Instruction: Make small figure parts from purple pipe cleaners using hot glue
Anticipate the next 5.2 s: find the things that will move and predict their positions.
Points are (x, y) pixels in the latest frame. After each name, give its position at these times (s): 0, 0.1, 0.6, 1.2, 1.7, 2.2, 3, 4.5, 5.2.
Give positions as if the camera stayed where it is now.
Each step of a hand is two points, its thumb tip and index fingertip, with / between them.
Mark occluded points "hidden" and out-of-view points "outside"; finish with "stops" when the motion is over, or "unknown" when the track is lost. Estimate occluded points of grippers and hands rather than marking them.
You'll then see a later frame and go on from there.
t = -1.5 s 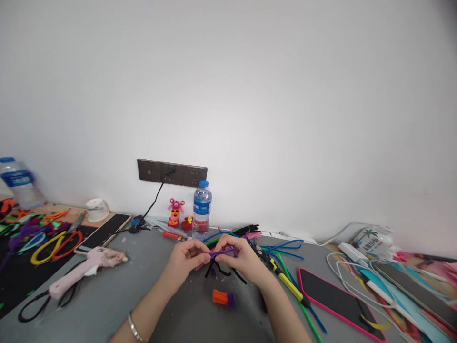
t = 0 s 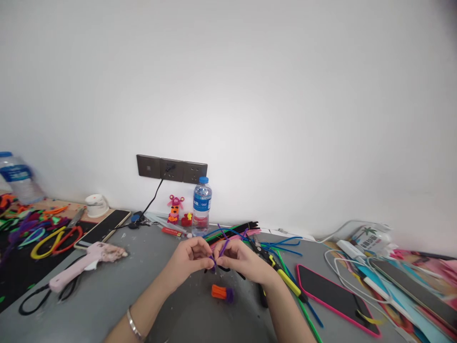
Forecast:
purple pipe cleaner folded into a small piece: (218, 258) (218, 258) (217, 257) (218, 258) (225, 241) (221, 245) (219, 259) (220, 246) (215, 243)
left hand: (217, 261)/(211, 254) (217, 262)/(209, 257) (216, 260)/(207, 258) (216, 267)/(210, 259) (209, 276)/(207, 263) (213, 245)/(209, 252) (219, 269)/(209, 281) (210, 251)/(212, 255) (207, 241)/(204, 243)
right hand: (216, 262)/(217, 266) (215, 261)/(217, 265) (214, 261)/(215, 261) (214, 268)/(215, 268) (223, 239)/(221, 244) (211, 247)/(214, 248) (212, 273)/(212, 267) (212, 249)/(214, 252) (210, 241)/(214, 247)

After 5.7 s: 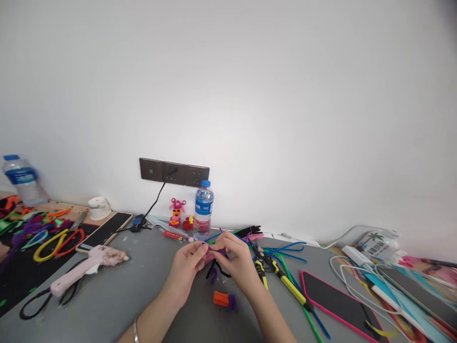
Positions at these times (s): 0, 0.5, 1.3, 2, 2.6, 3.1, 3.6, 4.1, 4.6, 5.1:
purple pipe cleaner folded into a small piece: (215, 250) (222, 260) (220, 253) (217, 252) (216, 250) (217, 255) (215, 250) (210, 250) (201, 247) (208, 250)
left hand: (209, 244)/(206, 250) (224, 269)/(219, 280) (220, 259)/(217, 267) (217, 257)/(218, 265) (212, 253)/(215, 260) (216, 257)/(215, 272) (216, 251)/(213, 255) (206, 246)/(204, 250) (201, 239)/(201, 243) (206, 244)/(206, 249)
right hand: (210, 249)/(212, 255) (218, 266)/(220, 266) (217, 253)/(221, 257) (215, 252)/(219, 256) (214, 250)/(217, 252) (216, 254)/(218, 256) (217, 248)/(221, 252) (210, 250)/(213, 262) (210, 252)/(202, 254) (214, 252)/(211, 257)

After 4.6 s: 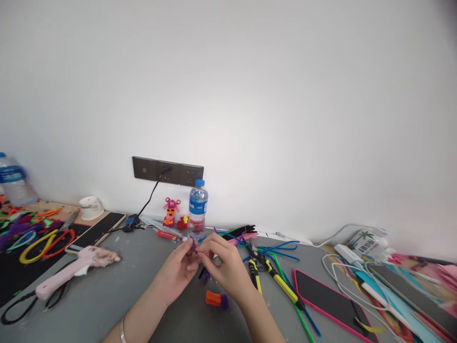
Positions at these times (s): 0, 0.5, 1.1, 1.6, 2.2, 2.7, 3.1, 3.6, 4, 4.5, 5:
purple pipe cleaner folded into a small piece: (194, 247) (201, 250) (208, 264) (204, 252) (203, 251) (203, 251) (207, 256) (213, 274) (214, 281) (216, 290) (216, 281)
left hand: (194, 239)/(194, 243) (199, 244)/(199, 249) (213, 266)/(210, 275) (206, 256)/(202, 261) (203, 253)/(201, 264) (198, 253)/(201, 264) (209, 257)/(202, 270) (217, 277)/(208, 291) (216, 280)/(212, 295) (218, 292)/(213, 298) (215, 280)/(213, 285)
right hand: (203, 252)/(194, 254) (207, 252)/(203, 257) (207, 264)/(205, 260) (203, 248)/(205, 251) (202, 246)/(204, 250) (202, 246)/(206, 253) (210, 254)/(208, 252) (214, 276)/(216, 272) (217, 285)/(218, 278) (218, 298)/(218, 289) (217, 287)/(220, 280)

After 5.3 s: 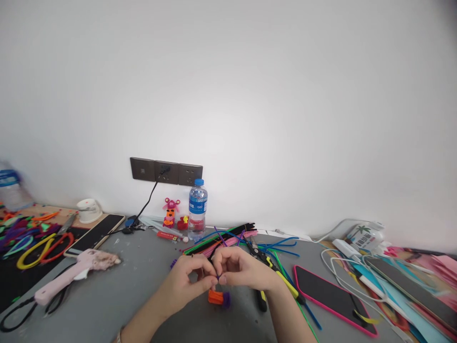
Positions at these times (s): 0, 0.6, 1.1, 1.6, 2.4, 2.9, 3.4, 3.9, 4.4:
purple pipe cleaner folded into a small piece: (217, 278) (215, 267) (214, 267) (217, 275) (205, 250) stops
left hand: (218, 278)/(216, 287) (216, 265)/(214, 268) (212, 267)/(211, 271) (212, 271)/(219, 278) (202, 251)/(200, 258) (201, 252)/(201, 258) (202, 250)/(200, 257) (203, 253)/(202, 259) (200, 251)/(200, 256)
right hand: (219, 285)/(221, 277) (217, 267)/(218, 266) (215, 269)/(215, 262) (220, 279)/(211, 262) (206, 246)/(207, 248) (204, 250)/(204, 253) (206, 249)/(205, 254) (205, 251)/(207, 257) (204, 248)/(206, 252)

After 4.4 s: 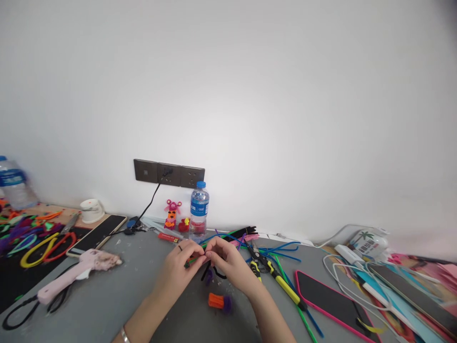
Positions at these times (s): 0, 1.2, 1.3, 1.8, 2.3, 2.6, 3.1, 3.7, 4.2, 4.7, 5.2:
purple pipe cleaner folded into a small piece: (206, 254) (196, 249) (195, 248) (201, 274) (207, 282) (208, 282) (205, 265) (207, 255) (205, 257) (201, 264) (191, 278)
left hand: (202, 253)/(201, 259) (193, 248)/(195, 251) (191, 247)/(194, 250) (200, 271)/(203, 277) (204, 282)/(212, 284) (203, 282)/(210, 288) (201, 265)/(202, 267) (203, 259)/(202, 255) (203, 259)/(206, 258) (201, 262)/(200, 266) (192, 279)/(193, 282)
right hand: (206, 251)/(207, 254) (215, 275)/(212, 275) (217, 270)/(215, 270) (219, 277)/(212, 276) (220, 276)/(211, 276) (216, 283)/(211, 275) (211, 291)/(209, 286) (211, 253)/(215, 256) (206, 257)/(211, 261) (215, 275)/(208, 274) (216, 279)/(211, 277)

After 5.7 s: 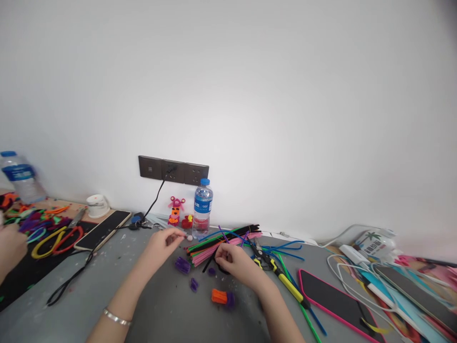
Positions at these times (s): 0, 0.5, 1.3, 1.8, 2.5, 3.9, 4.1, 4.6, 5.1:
purple pipe cleaner length: (225, 236) (227, 239) (216, 255) (217, 255) (219, 254) (209, 244) stops
yellow and black pliers: (261, 275) (261, 275) (261, 275) (261, 275) (261, 275) (261, 275) (268, 284) (299, 272) (270, 301)
left hand: (183, 237)/(185, 239) (202, 249)/(206, 237) (208, 255)/(212, 251) (202, 246)/(202, 249) (217, 255)/(209, 262) (210, 250)/(204, 243) (210, 249)/(204, 242) (211, 247)/(203, 248) (206, 246)/(197, 249)
right hand: (220, 262)/(217, 263) (234, 243)/(229, 234) (215, 253)/(212, 258) (211, 248)/(214, 257) (216, 242)/(217, 248) (257, 264)/(269, 258) (255, 275)/(266, 257) (280, 252)/(279, 258) (238, 271)/(218, 253)

